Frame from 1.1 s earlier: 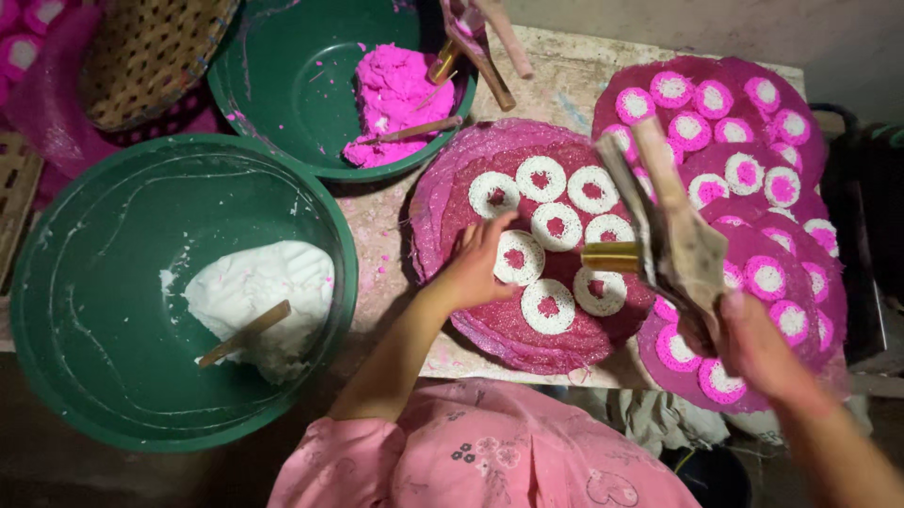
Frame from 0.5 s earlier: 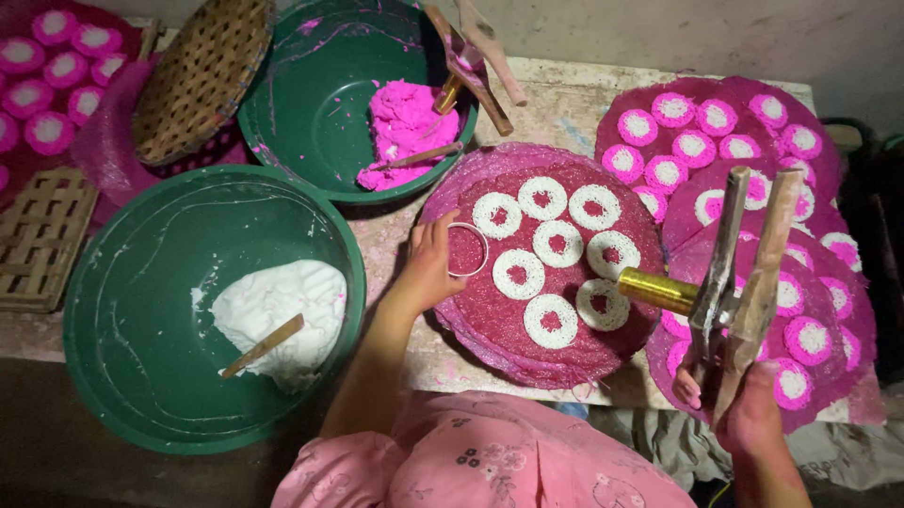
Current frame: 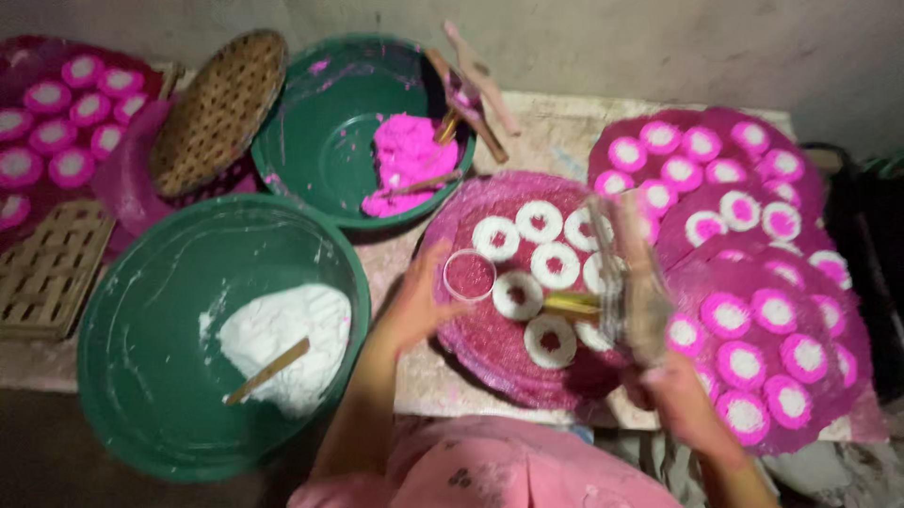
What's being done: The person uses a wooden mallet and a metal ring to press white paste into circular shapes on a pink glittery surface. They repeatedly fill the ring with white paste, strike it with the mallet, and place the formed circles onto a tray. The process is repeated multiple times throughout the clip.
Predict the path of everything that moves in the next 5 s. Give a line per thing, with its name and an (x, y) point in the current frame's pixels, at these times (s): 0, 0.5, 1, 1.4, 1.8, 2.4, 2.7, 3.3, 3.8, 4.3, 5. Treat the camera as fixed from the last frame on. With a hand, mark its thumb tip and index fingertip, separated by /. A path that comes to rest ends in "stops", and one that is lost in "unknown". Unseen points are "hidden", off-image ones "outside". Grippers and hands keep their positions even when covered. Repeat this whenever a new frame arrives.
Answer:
wooden-handled press barrel with brass nozzle: (600, 301) (319, 485) (204, 470) (185, 386) (141, 397) (154, 380) (169, 383) (130, 409) (118, 407) (188, 363) (187, 360)
wooden-handled press plunger: (644, 294) (398, 473) (289, 476) (192, 328) (150, 291) (144, 278) (132, 305) (68, 334) (66, 333) (189, 301) (180, 295)
flat wooden spatula: (267, 370) (267, 370) (267, 370) (257, 372) (248, 373) (239, 308) (158, 300) (228, 347) (273, 380) (171, 362) (140, 384)
left hand: (476, 317)/(452, 243) outside/(323, 499) (208, 470)/(232, 429) (199, 414)/(227, 394) (174, 397)/(160, 365) (187, 392)/(196, 373) (201, 393)/(142, 348) (163, 388)/(59, 382) (153, 384)/(61, 375) (225, 369)/(164, 326) (197, 361)/(145, 326)
right hand: (645, 368)/(622, 363) (444, 464)/(421, 382) (317, 469)/(333, 429) (231, 286)/(180, 268) (292, 350)/(286, 342) (272, 306)/(264, 301) (242, 295)/(188, 271) (266, 347)/(240, 338) (304, 364)/(283, 376) (231, 361)/(226, 349) (218, 362)/(190, 349)

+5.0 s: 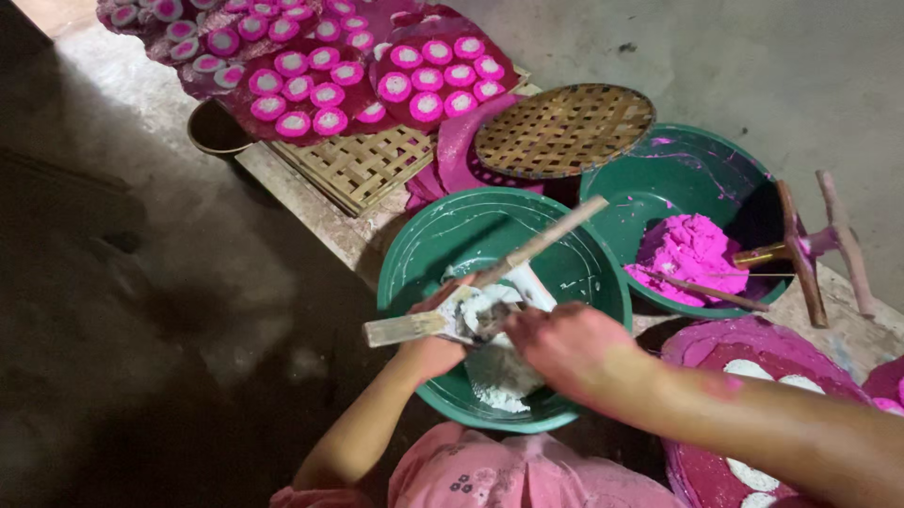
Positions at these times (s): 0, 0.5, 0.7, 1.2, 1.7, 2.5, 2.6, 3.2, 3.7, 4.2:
wooden-handled press barrel with brass nozzle: (477, 315) (434, 273) (403, 250) (474, 336) (473, 412) (848, 442) outside (772, 493) (786, 500) (760, 483)
wooden-handled press plunger: (508, 265) (441, 211) (426, 191) (602, 315) (528, 446) outside outside outside (844, 482) (792, 459)
flat wooden spatula: (497, 325) (491, 319) (494, 351) (513, 360) (532, 369) stops
left hand: (481, 320)/(471, 271) (455, 276)/(414, 217) (435, 261)/(424, 229) (509, 375)/(523, 325) (506, 431)/(525, 391) (703, 444)/(699, 377) (697, 412)/(677, 361) (720, 453)/(705, 390) (718, 364)/(743, 352) (684, 338)/(704, 342)
right hand: (543, 345)/(526, 320) (514, 340)/(504, 310) (530, 369)/(510, 343) (609, 306)/(613, 223) (547, 478)/(511, 459) outside outside outside outside (837, 498)/outside

